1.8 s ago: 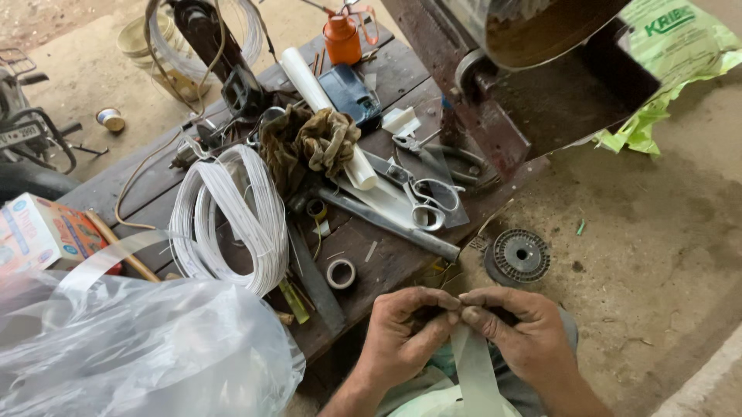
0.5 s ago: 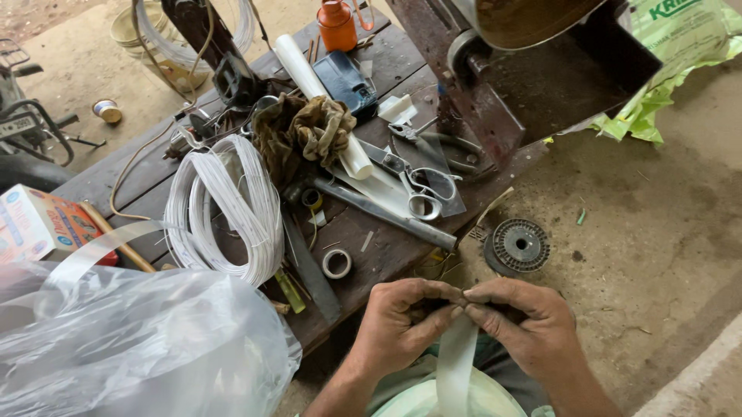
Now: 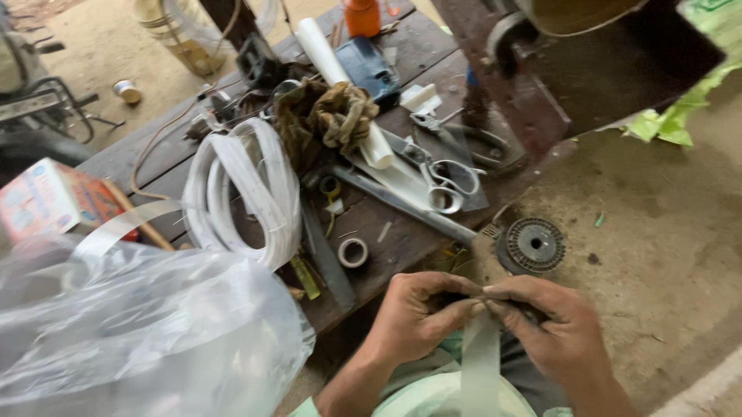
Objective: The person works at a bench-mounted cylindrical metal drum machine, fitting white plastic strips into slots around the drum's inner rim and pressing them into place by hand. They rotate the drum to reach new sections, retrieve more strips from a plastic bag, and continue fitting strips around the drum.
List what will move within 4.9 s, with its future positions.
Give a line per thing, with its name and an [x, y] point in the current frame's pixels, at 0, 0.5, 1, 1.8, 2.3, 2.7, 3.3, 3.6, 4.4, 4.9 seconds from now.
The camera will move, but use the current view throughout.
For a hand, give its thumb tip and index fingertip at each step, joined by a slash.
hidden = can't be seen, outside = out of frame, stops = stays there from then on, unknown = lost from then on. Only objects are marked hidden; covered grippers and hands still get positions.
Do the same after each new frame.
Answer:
translucent white plastic strip: [480, 363] [460, 363] [444, 385] [488, 364] [501, 364] [529, 284] [528, 332] [570, 365] [553, 382] [537, 365]
left hand: [479, 307]/[481, 296] [448, 327]/[446, 312] [455, 325]/[445, 318] [479, 335]/[474, 323] [511, 331]/[497, 331] [520, 351]/[532, 336] [514, 291]/[507, 252] [562, 324]/[566, 292] [553, 335]/[564, 322] [540, 330]/[539, 313]
right hand: [500, 310]/[493, 290] [482, 315]/[481, 300] [477, 314]/[476, 291] [495, 336]/[487, 323] [518, 328]/[521, 310] [566, 273]/[536, 261] [540, 335]/[541, 288] [584, 319]/[572, 291] [556, 326]/[553, 303] [548, 326]/[547, 305]

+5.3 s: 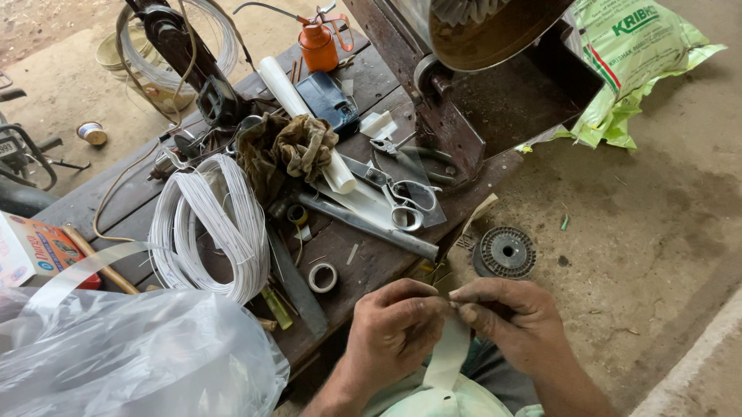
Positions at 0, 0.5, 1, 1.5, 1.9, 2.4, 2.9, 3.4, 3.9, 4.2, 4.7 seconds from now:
translucent white plastic strip: [448, 351] [449, 351] [452, 365] [460, 325] [444, 334] [416, 351] [455, 353] [460, 313] [446, 312] [472, 329] [460, 359]
cylindrical metal drum: [483, 19] [483, 19] [483, 19] [483, 19] [483, 19] [483, 19] [483, 19] [483, 19] [483, 19] [483, 19] outside
left hand: [442, 317]/[448, 308] [450, 320]/[446, 301] [451, 323]/[449, 314] [455, 320]/[449, 311] [425, 306]/[435, 307] [434, 325]/[434, 314] [456, 333]/[449, 329] [461, 323]/[456, 312] [413, 300]/[420, 297] [399, 303]/[405, 302] [395, 326]/[401, 320]
right hand: [467, 314]/[460, 296] [465, 314]/[463, 295] [466, 316]/[461, 304] [469, 316]/[468, 305] [480, 297]/[472, 280] [456, 328]/[449, 316] [470, 329]/[468, 318] [474, 318]/[467, 305] [461, 349]/[448, 284] [479, 292]/[479, 254] outside

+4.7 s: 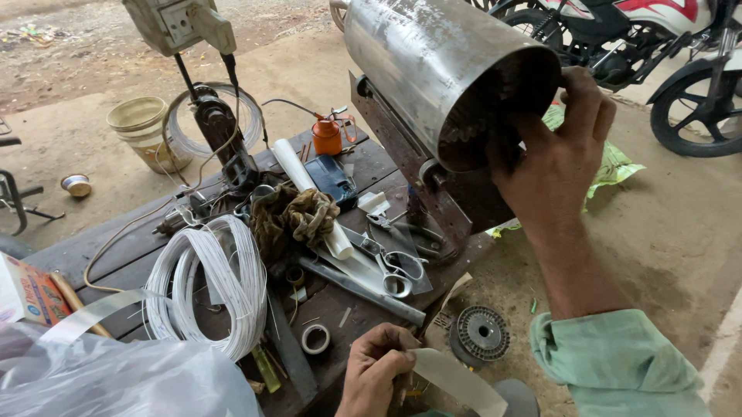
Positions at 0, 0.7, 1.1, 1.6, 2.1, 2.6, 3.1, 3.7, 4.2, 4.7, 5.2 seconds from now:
translucent white plastic strip: [458, 379] [470, 390] [450, 367] [440, 338] [460, 334] [457, 315] [527, 139] hidden hidden hidden hidden
cylindrical metal drum: [450, 72] [450, 76] [433, 73] stops
left hand: [407, 353]/[411, 347] [424, 364]/[428, 358] [399, 349]/[402, 342] [430, 336]/[436, 300] [429, 329]/[436, 323] [436, 302]/[445, 296] [451, 214]/[428, 151] [436, 225]/[433, 184] [431, 209]/[424, 197] [447, 213]/[437, 198] [456, 207]/[450, 190]
right hand: [499, 136]/[511, 113] [502, 140]/[515, 122] [485, 272]/[499, 242] [447, 363]/[442, 313] [458, 351]/[457, 303] [474, 344]/[463, 300] [537, 162]/[541, 130] [481, 136]/[477, 107] [472, 150]/[481, 102] [473, 139]/[472, 115] [476, 140]/[482, 117]

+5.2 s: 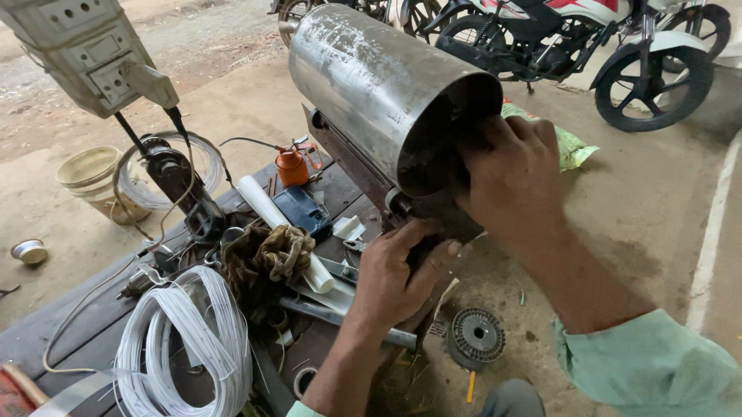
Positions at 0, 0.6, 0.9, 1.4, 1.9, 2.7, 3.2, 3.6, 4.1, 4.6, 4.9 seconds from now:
cylindrical metal drum: [394, 100] [394, 100] [394, 100] [394, 100] [394, 100] [394, 100] [394, 100] [394, 100] [394, 100] [425, 113] [435, 127]
left hand: [454, 247]/[443, 228] [447, 252]/[435, 234] [448, 253]/[441, 239] [455, 259]/[445, 243] [472, 262]/[459, 246] [466, 258]/[456, 245] [458, 250]/[448, 236] [450, 235]/[441, 224] [466, 235]/[457, 223] [445, 265]/[430, 230] [335, 346]/[327, 333]
right hand: [459, 170]/[461, 147] [485, 182]/[484, 153] [496, 188]/[506, 168] [501, 184]/[506, 173] [497, 194]/[490, 153] [472, 164]/[475, 146] [480, 159]/[482, 139] [463, 147]/[463, 133] [475, 143]/[475, 120] [493, 147]/[500, 135] [509, 272]/[519, 272]

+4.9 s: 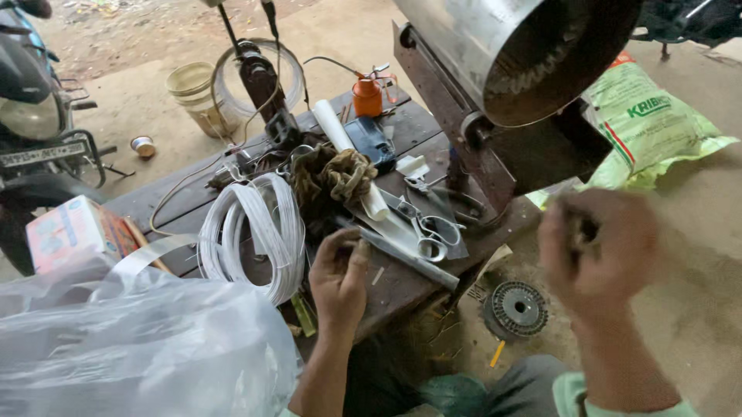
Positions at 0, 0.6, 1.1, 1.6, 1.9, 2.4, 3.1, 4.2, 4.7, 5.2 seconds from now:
clear plastic strip: [446, 227] [442, 240] [439, 301] hidden hidden hidden hidden [461, 335] [462, 331] [455, 329]
left hand: [362, 246]/[357, 235] [410, 296]/[419, 291] [431, 290]/[409, 249] [454, 308]/[459, 291] [445, 299]/[451, 287] [439, 296]/[441, 289] [440, 302]/[441, 302] [454, 310]/[455, 302] [457, 306]/[452, 298] [455, 293]/[451, 289]
right hand: [551, 201]/[563, 203] [464, 269]/[464, 257] [458, 346]/[451, 329] [473, 303]/[476, 296] [449, 295]/[449, 285] [446, 303]/[441, 291] [463, 311]/[455, 303] [469, 314]/[468, 301] [470, 313]/[470, 304] [473, 308]/[475, 296]

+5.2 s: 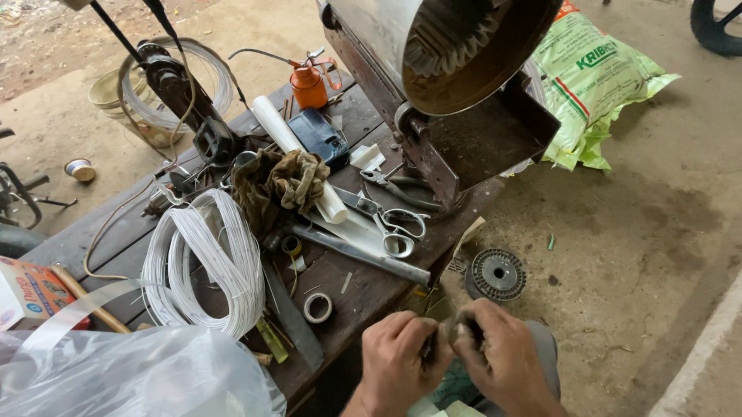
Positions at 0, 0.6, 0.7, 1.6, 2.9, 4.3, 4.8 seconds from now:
clear plastic strip: [447, 383] [437, 383] [440, 372] hidden [444, 386] [449, 364] [433, 353]
left hand: [440, 328]/[435, 325] [446, 338]/[447, 342] [446, 337]/[443, 337] [455, 340]/[446, 340] [440, 336]/[442, 329] [448, 329]/[444, 320] [436, 319]/[432, 321]
right hand: [463, 333]/[464, 318] [459, 355]/[453, 338] [455, 350]/[454, 339] [468, 334]/[464, 323] [462, 339]/[451, 319] [466, 333]/[459, 321] [477, 317]/[473, 309]

